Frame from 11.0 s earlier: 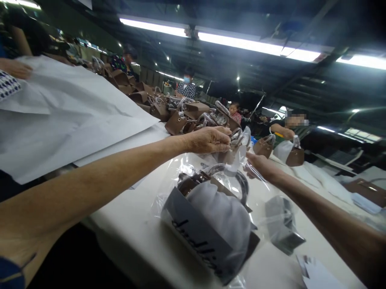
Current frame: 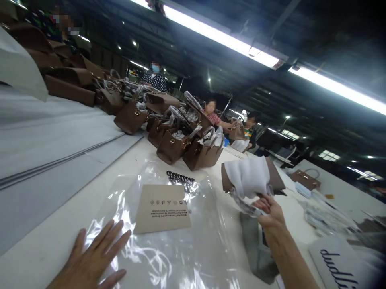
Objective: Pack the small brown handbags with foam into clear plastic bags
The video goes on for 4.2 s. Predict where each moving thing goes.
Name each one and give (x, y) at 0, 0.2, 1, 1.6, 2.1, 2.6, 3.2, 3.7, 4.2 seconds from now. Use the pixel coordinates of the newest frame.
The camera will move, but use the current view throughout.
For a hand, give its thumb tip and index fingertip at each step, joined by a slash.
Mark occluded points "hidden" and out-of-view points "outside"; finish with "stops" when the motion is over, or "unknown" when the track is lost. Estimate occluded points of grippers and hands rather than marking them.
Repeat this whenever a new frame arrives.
small brown handbag with white foam wrap: (252, 177) (264, 181) outside outside outside outside outside (187, 285) (192, 278)
clear plastic bag with black logo: (163, 233) (163, 233) (163, 233) (163, 233) (163, 233) (163, 233) (163, 233) (163, 233) (178, 212)
white cardboard sheet: hidden hidden outside outside outside outside outside outside (191, 286)
left hand: (124, 262)/(134, 235) (136, 245)/(143, 221) outside/(128, 258) (144, 286)/(132, 243) outside/(132, 250) outside/(127, 253) outside/(177, 236) outside/(171, 267) outside/(177, 267)
right hand: (262, 193)/(267, 200) (280, 214)/(288, 226) outside outside unknown

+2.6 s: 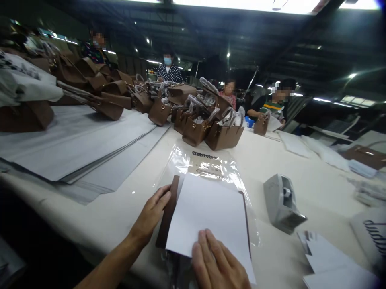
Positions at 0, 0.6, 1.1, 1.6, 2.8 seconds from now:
small brown handbag with white foam wrap: (202, 218) (202, 218) (210, 203) (213, 201) (205, 199)
white cardboard sheet: (210, 221) (206, 215) (212, 202) (213, 203) (208, 203)
left hand: (172, 192)/(174, 183) (207, 203)/(202, 178) (197, 210)/(199, 189) (198, 207)/(203, 190) (201, 153)/(203, 156)
right hand: (202, 263)/(193, 247) (256, 221)/(239, 212) (218, 192)/(215, 186) (205, 187)/(207, 191) (223, 169)/(224, 157)

